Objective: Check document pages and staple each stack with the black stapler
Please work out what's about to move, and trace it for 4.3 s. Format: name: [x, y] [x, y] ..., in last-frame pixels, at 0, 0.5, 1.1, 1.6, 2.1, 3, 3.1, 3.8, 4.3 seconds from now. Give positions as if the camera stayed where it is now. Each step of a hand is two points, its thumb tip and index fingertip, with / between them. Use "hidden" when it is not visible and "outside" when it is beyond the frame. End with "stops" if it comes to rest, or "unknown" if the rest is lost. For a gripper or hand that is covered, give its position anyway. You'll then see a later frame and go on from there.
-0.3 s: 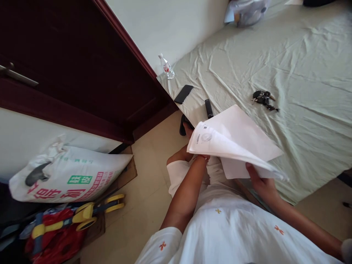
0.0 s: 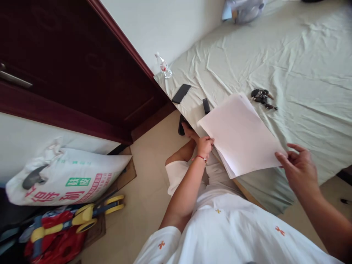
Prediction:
stack of white paper: [242, 136] [236, 137] [246, 128] [246, 137] [251, 111] [241, 155] [242, 154] [244, 158] [245, 160]
left hand: [215, 139]/[213, 142] [212, 137]/[210, 141] [219, 136]/[218, 139] [218, 144]/[221, 142] [224, 127]/[224, 123] [213, 126]/[218, 130] [213, 126]/[216, 134] [219, 127]/[220, 126] [222, 127]/[220, 127]
right hand: [274, 154]/[279, 146] [256, 137]/[262, 124] [253, 124]/[257, 130] [257, 134]/[258, 135] [261, 120]/[260, 120] [254, 156]/[252, 162] [256, 152]/[251, 156] [259, 137]/[255, 140] [257, 139]/[255, 138]

